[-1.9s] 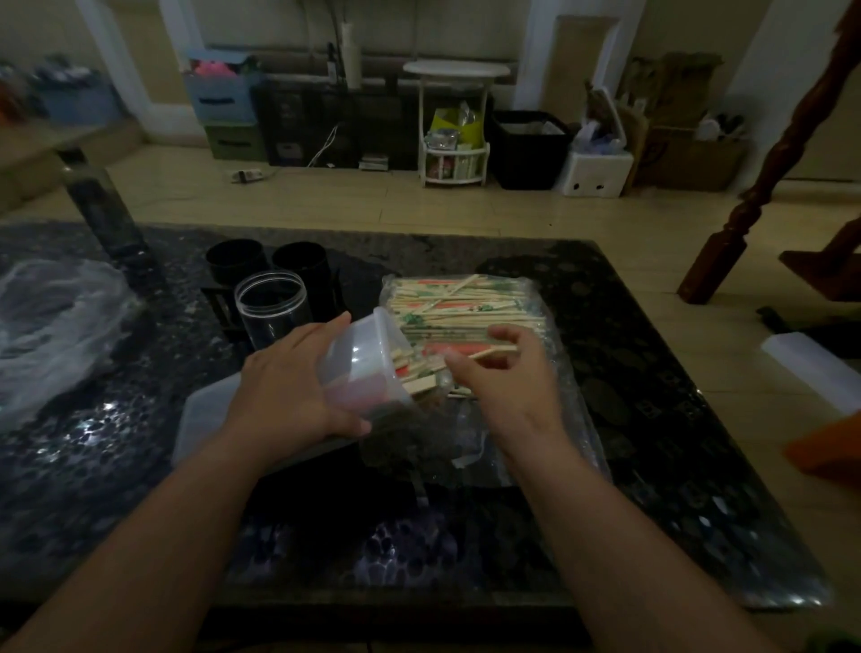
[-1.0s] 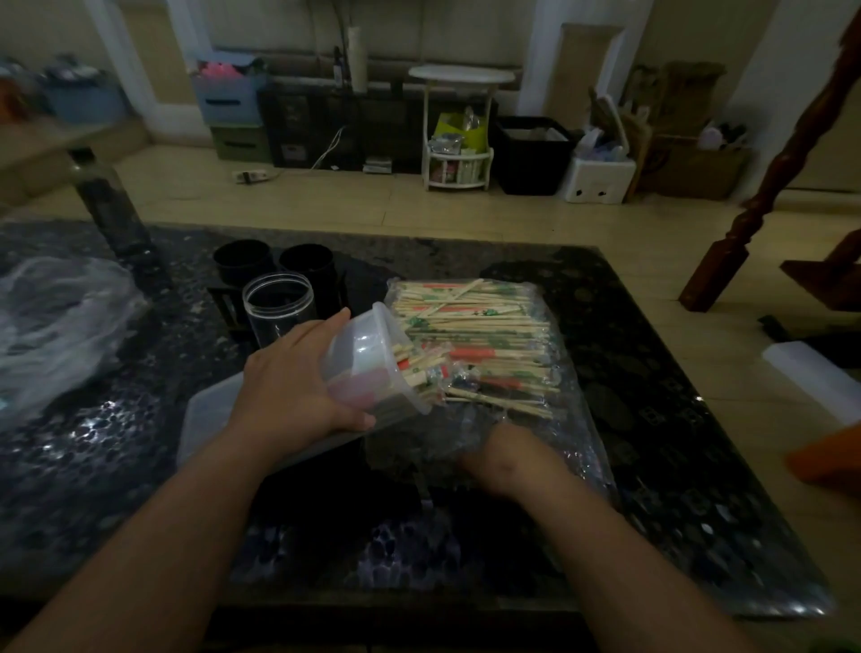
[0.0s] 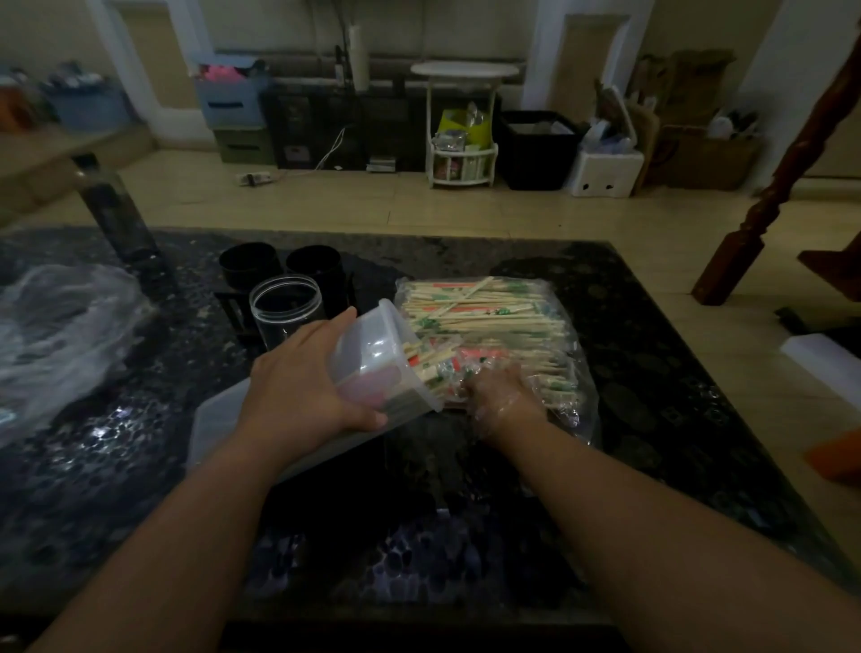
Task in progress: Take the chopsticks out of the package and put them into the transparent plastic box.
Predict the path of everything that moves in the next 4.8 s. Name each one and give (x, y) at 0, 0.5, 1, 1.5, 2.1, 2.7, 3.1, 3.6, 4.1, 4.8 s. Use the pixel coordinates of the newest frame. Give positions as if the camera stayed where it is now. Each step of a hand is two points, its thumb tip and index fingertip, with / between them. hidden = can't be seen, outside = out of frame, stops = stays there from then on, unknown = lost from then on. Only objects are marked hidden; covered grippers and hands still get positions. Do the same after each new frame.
bunch of green-printed wrapped chopsticks: hidden hidden (528, 433) (579, 468) (534, 366) (564, 335) (492, 365) (440, 386) hidden hidden
left hand: (388, 425)/(354, 306) (387, 426)/(355, 305) (385, 426)/(353, 305) (382, 441)/(347, 307) (386, 447)/(355, 320) (392, 443)/(359, 319) (392, 446)/(359, 318) (393, 450)/(365, 322) (389, 442)/(357, 315) (386, 433)/(354, 312)
right hand: (478, 403)/(467, 380) (470, 412)/(467, 401) (481, 422)/(478, 391) (516, 475)/(537, 467) (505, 350)/(512, 355) (544, 295)/(552, 313) (532, 321)/(537, 333) (457, 384)/(451, 364) (510, 371)/(507, 385) (455, 405)/(456, 423)

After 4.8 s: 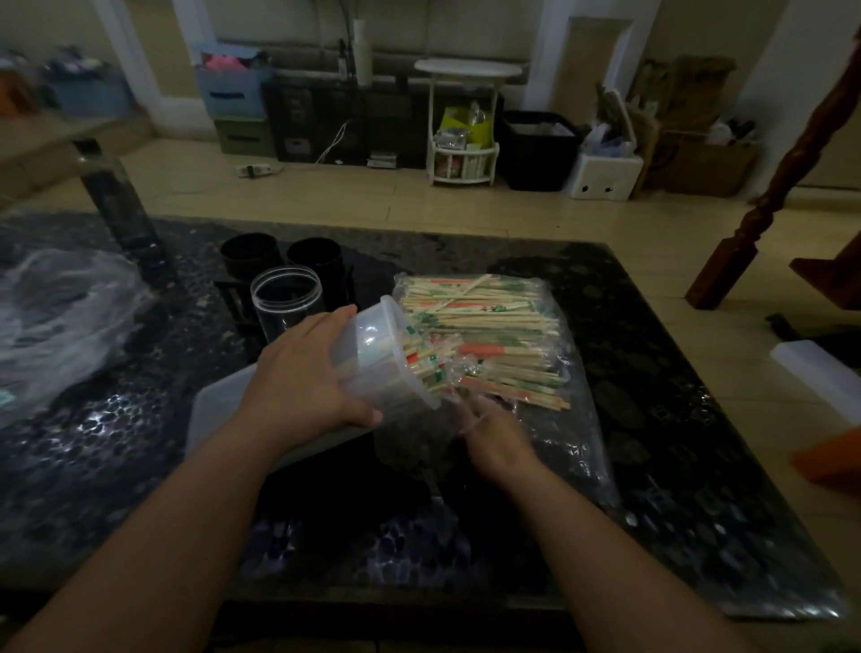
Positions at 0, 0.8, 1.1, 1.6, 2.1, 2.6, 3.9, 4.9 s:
bunch of red-labelled wrapped chopsticks: hidden hidden (489, 420) (510, 450) (480, 424) (491, 348) (456, 369) (425, 363)
left hand: (383, 421)/(354, 304) (382, 419)/(356, 303) (383, 423)/(358, 306) (383, 424)/(356, 304) (394, 425)/(362, 309) (388, 433)/(364, 311) (390, 439)/(372, 316) (386, 430)/(362, 308)
right hand: (450, 398)/(451, 415) (459, 409)/(466, 404) (450, 423)/(464, 400) (470, 440)/(467, 424) (435, 429)/(461, 430) (493, 333)/(497, 337) (499, 337)/(498, 334) (479, 453)/(496, 456)

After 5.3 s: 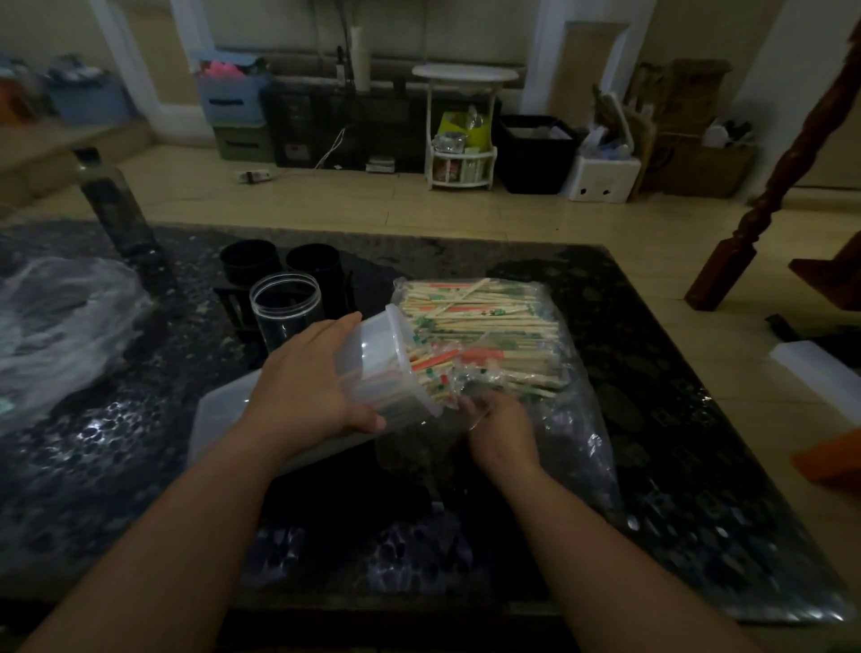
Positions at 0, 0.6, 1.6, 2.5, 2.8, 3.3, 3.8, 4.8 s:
bunch of green-printed wrapped chopsticks: hidden hidden (519, 441) (497, 350) (575, 341) (562, 331) (519, 352) (439, 377)
left hand: (386, 427)/(358, 312) (382, 425)/(359, 310) (384, 431)/(357, 312) (392, 444)/(368, 321) (390, 444)/(367, 318) (393, 443)/(371, 320) stops
right hand: (458, 399)/(468, 414) (472, 382)/(477, 373) (473, 425)/(479, 417) (495, 356)/(520, 367) (536, 304)/(528, 314) (541, 299)/(533, 325) (520, 322)/(528, 331) (477, 359)/(477, 356)

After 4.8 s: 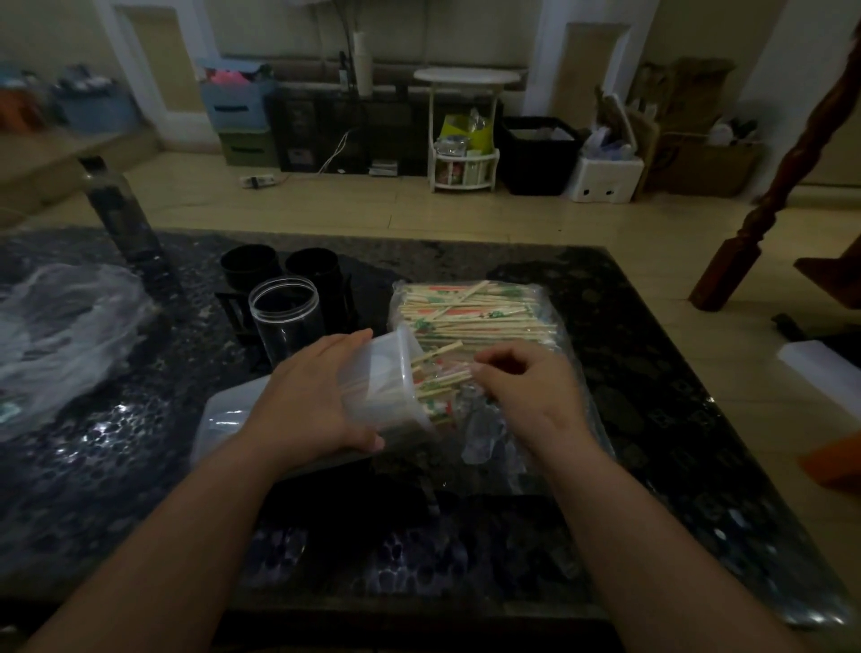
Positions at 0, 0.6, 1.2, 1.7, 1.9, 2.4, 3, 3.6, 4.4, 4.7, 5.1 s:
bunch of red-labelled and plain chopsticks: hidden hidden hidden (514, 399) (513, 403) (507, 414) (519, 461) (487, 378) (564, 337) (520, 347) (479, 369)
left hand: (386, 451)/(371, 328) (384, 442)/(362, 322) (381, 432)/(357, 316) (377, 430)/(358, 316) (380, 430)/(360, 317) (379, 430)/(359, 317) (378, 437)/(361, 320) (381, 446)/(358, 327) (383, 447)/(367, 323) stops
right hand: (471, 362)/(471, 359) (462, 454)/(480, 453) (473, 417)/(474, 409) (471, 403)/(476, 391) (469, 411)/(474, 403) (476, 412)/(477, 408) (478, 477)/(486, 446) (470, 363)/(497, 380) (538, 304)/(511, 332) (465, 335)/(473, 334) (455, 367)/(456, 361)

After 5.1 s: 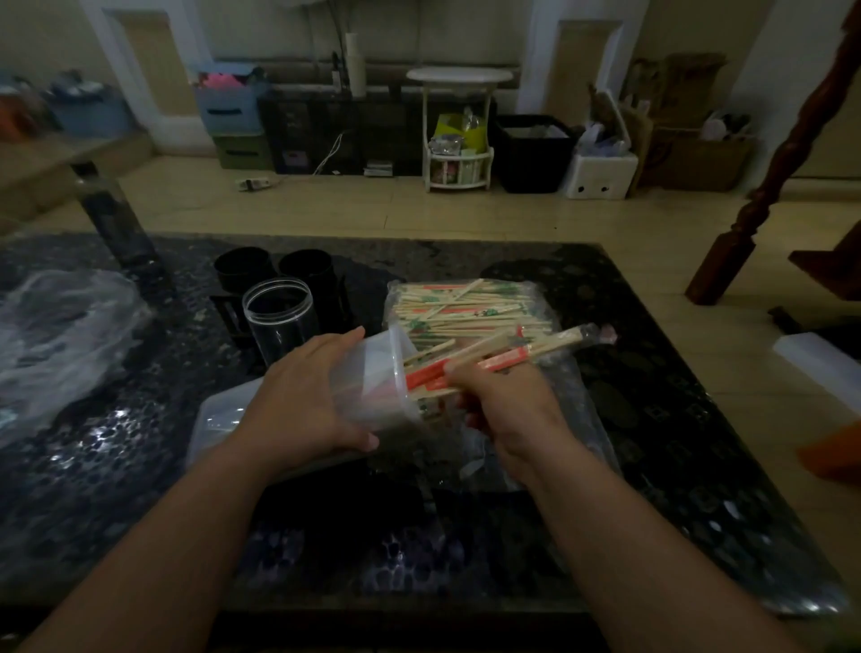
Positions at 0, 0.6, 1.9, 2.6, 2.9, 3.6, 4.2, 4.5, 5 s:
transparent plastic box: (323, 403) (321, 401) (322, 392) (326, 380) (321, 378) (325, 385) (330, 389) (327, 393) (324, 394)
bunch of red-labelled and plain chopsticks: (471, 366) (431, 379) hidden hidden hidden hidden hidden hidden hidden
left hand: (379, 449)/(364, 327) (377, 446)/(362, 325) (376, 429)/(341, 308) (378, 414)/(342, 301) (370, 407)/(334, 296) (377, 416)/(341, 302) (383, 422)/(347, 308) stops
right hand: (447, 364)/(448, 358) (492, 337)/(482, 338) (454, 395)/(455, 428) (448, 382)/(454, 354) (429, 376)/(442, 343) (460, 438)/(455, 427) (459, 438)/(453, 430) (463, 444)/(457, 424) (459, 446)/(448, 420)

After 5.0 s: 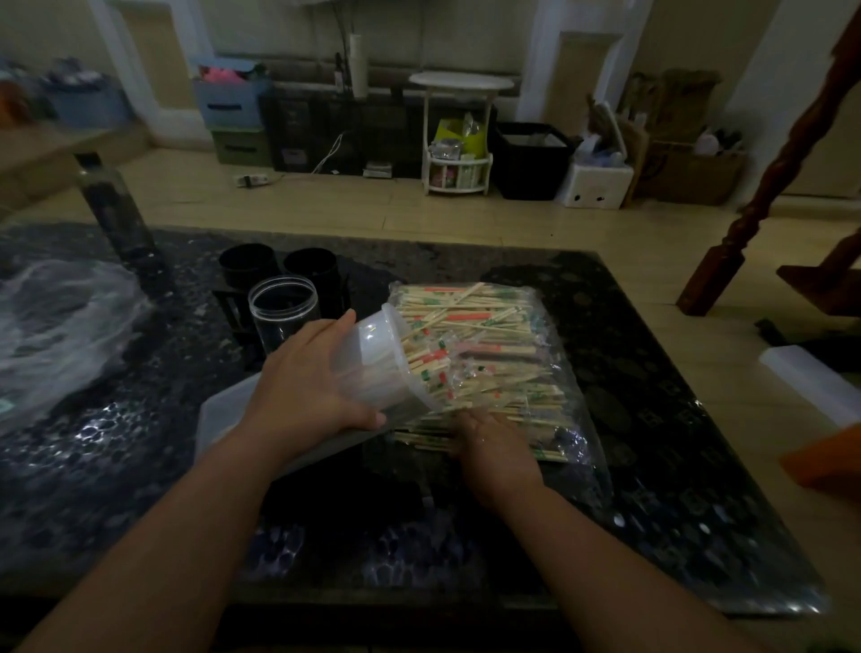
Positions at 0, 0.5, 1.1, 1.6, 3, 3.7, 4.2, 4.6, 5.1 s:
bunch of green-printed and plain chopsticks: hidden (487, 454) (495, 457) (508, 426) (492, 355) (445, 382) (431, 391) hidden hidden
left hand: (388, 423)/(353, 309) (392, 429)/(358, 310) (391, 433)/(353, 314) (394, 434)/(355, 312) (384, 440)/(367, 323) (387, 443)/(371, 324) (386, 443)/(370, 323) (382, 437)/(363, 319) (382, 433)/(361, 316)
right hand: (458, 446)/(448, 420) (459, 447)/(462, 439) (476, 442)/(467, 428) (459, 428)/(480, 428) (457, 342)/(466, 342) (452, 362)/(453, 357) (453, 356)/(440, 364) (486, 388)/(493, 404) (442, 444)/(457, 459)

